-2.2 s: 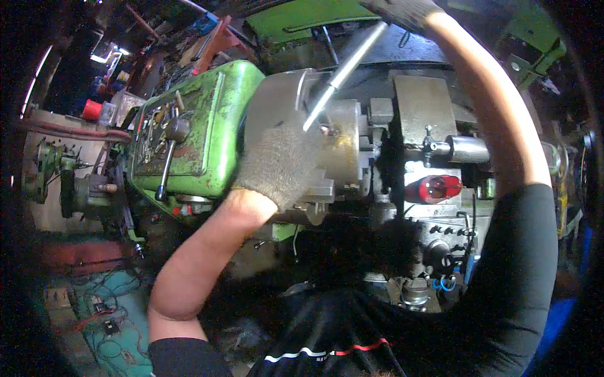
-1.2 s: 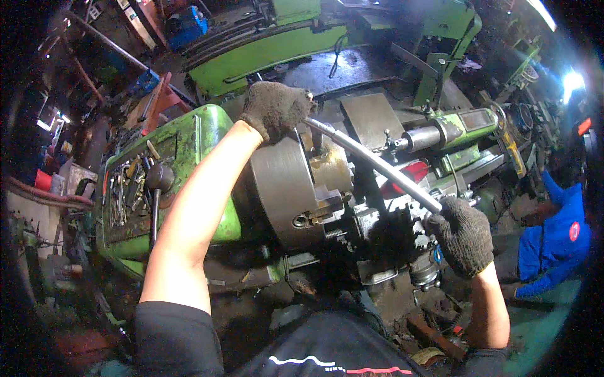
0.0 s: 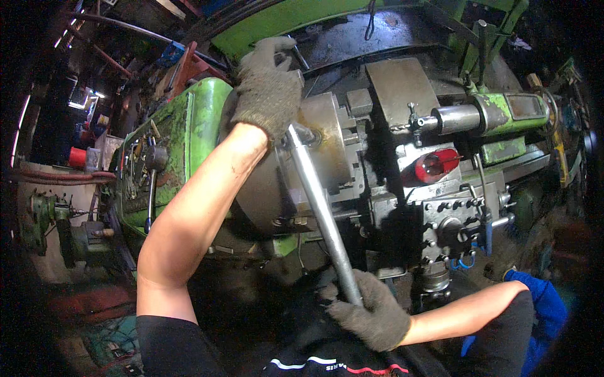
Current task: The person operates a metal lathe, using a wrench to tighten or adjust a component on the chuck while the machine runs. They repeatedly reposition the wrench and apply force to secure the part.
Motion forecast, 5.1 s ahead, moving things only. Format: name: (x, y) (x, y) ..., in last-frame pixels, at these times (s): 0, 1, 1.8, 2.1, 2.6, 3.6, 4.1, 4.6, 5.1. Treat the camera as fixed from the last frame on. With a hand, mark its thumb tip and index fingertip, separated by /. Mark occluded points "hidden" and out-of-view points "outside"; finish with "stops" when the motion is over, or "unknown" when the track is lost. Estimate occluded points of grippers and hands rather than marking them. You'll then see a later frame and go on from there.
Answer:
wrench with long silver pipe handle: (319, 203) (319, 182) (338, 173) (345, 179) (370, 159) (286, 91) (353, 86) (338, 71) (346, 73)
left hand: (287, 72)/(289, 43) (317, 74)/(309, 71) (301, 97)/(299, 70) (302, 101)/(299, 63) (302, 108)/(281, 82) (300, 169)/(289, 170) (274, 136)/(253, 129) (274, 142)/(275, 133) (375, 131)/(384, 126)
right hand: (328, 309)/(327, 293) (301, 303)/(309, 310) (352, 296)/(370, 264) (352, 298)/(377, 283) (466, 257)/(483, 233) (255, 6)/(263, 4) (439, 60)/(435, 46) (402, 10)/outside (178, 202)/(173, 195)

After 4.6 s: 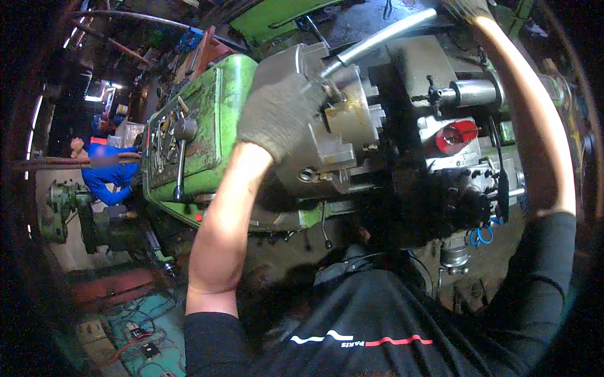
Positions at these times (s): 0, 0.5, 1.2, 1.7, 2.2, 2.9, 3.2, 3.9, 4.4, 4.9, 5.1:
wrench with long silver pipe handle: (373, 41) (380, 43) (389, 48) (391, 42) (407, 93) (375, 128) (365, 144) (343, 157) (333, 148) (383, 121) (384, 90)
left hand: (311, 103)/(311, 95) (407, 96)/(415, 94) (327, 94)/(311, 87) (307, 45)/(296, 46) (347, 49)/(354, 43) (314, 47)/(313, 36) (324, 46)/(329, 39) (344, 28)/(345, 25) (335, 43)/(331, 31) (316, 35)/(313, 31) (322, 30)/(322, 28)
right hand: outside (208, 161)/(203, 155) outside/(447, 0) (460, 57)/(483, 50) (460, 194)/(477, 205) (412, 238)/(402, 203) (370, 256)/(373, 217) (357, 214)/(313, 255) (355, 234)/(330, 271) (416, 238)/(417, 215) (432, 205)/(444, 178)

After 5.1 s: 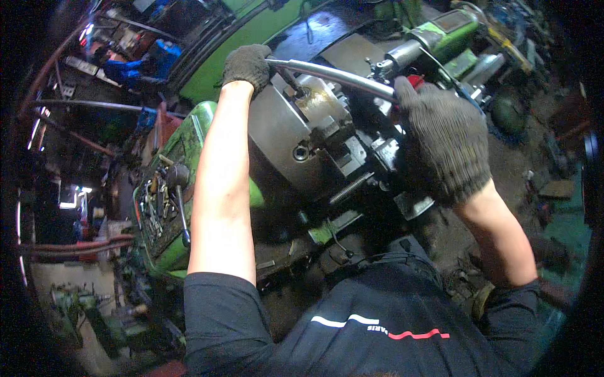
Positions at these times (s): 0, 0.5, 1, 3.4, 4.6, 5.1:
wrench with long silver pipe handle: (335, 75) (337, 51) (301, 41) hidden (316, 37) (327, 37)
left hand: (268, 59)/(266, 59) (285, 63)/(272, 48) (274, 88)/(250, 87) (299, 60)/(265, 72) (297, 67)/(276, 75) (282, 49)/(276, 79)
right hand: (415, 124)/(410, 98) (407, 63)/(412, 43) (346, 2)/(348, 3) (400, 39)/(391, 15) (348, 12)/(355, 2) (375, 14)/(374, 7)

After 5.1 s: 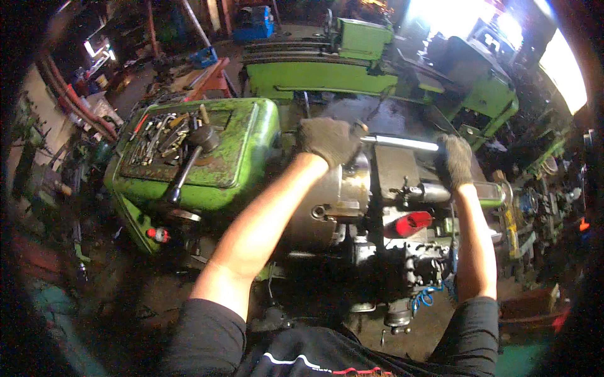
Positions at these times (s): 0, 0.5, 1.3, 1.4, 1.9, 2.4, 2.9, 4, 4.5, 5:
wrench with long silver pipe handle: (396, 142) (346, 120) (396, 176) (403, 185) (380, 214) (358, 223) (340, 211) (397, 140) (395, 143) (400, 182)
left hand: (365, 126)/(339, 140) (358, 196)/(358, 191) (358, 127)/(345, 126) (368, 128)/(355, 128) (363, 124)/(344, 97) (370, 144)/(371, 116) (386, 148)/(393, 119) (359, 151)/(344, 145) (362, 155)/(350, 146) (357, 166)/(347, 153)
right hand: (438, 150)/(442, 145) (330, 80)/(332, 77) (438, 241)/(437, 224) (441, 245)/(440, 242) (387, 277)/(373, 263) (339, 278)/(339, 260) (298, 240)/(303, 232) (423, 136)/(421, 134) (424, 147)/(431, 133) (448, 232)/(451, 208)

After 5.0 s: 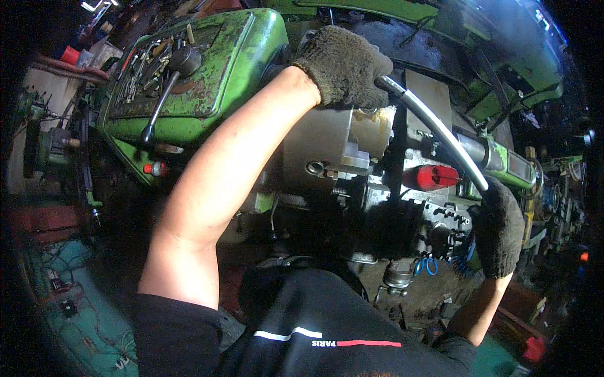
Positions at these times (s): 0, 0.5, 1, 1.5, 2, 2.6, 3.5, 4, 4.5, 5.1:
wrench with long silver pipe handle: (438, 129) (468, 131) (429, 162) (421, 150) (373, 113) (397, 146) (428, 49) (414, 51) (442, 64) (456, 106)
left hand: (383, 95)/(372, 76) (403, 81)/(396, 69) (417, 82)/(419, 79) (420, 61)/(411, 57) (367, 37)/(365, 37) (402, 57)/(369, 43) (394, 60)/(381, 57) (388, 63)/(375, 60) (408, 80)/(377, 54) (401, 73)/(390, 56)
right hand: (478, 210)/(490, 182) (498, 180)/(509, 181) (400, 254)/(419, 265) (407, 252)/(429, 242) (371, 284)/(404, 200) (425, 259)/(409, 198) (450, 45)/(454, 36) (427, 55)/(435, 47) (480, 81)/(492, 71) (493, 159)/(505, 163)

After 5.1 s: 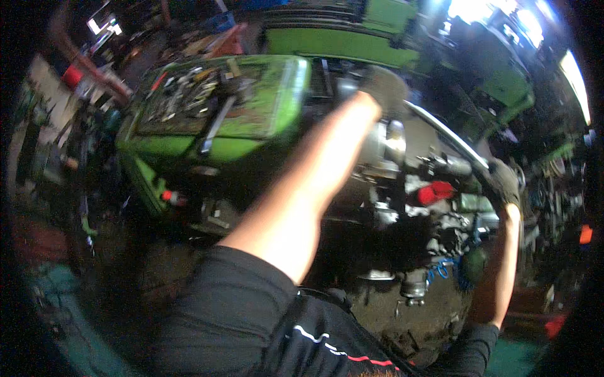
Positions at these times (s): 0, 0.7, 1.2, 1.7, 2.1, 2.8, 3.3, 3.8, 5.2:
wrench with long silver pipe handle: (445, 132) (448, 169) (439, 146) (427, 157) (418, 179) (436, 162) (431, 122) (452, 128) (436, 155)
left hand: (404, 113)/(394, 100) (419, 129)/(418, 118) (415, 99)/(412, 88) (398, 110)/(398, 103) (407, 126)/(406, 116) (406, 108)/(402, 106) (396, 125)/(388, 117) (403, 121)/(397, 114) (405, 119)/(401, 106)
right hand: (478, 166)/(488, 168) (465, 234)/(478, 231) (406, 184)/(416, 170) (402, 193)/(396, 179) (399, 236)/(396, 223) (450, 225)/(439, 210) (464, 145)/(469, 138) (476, 143)/(480, 125) (450, 217)/(463, 220)

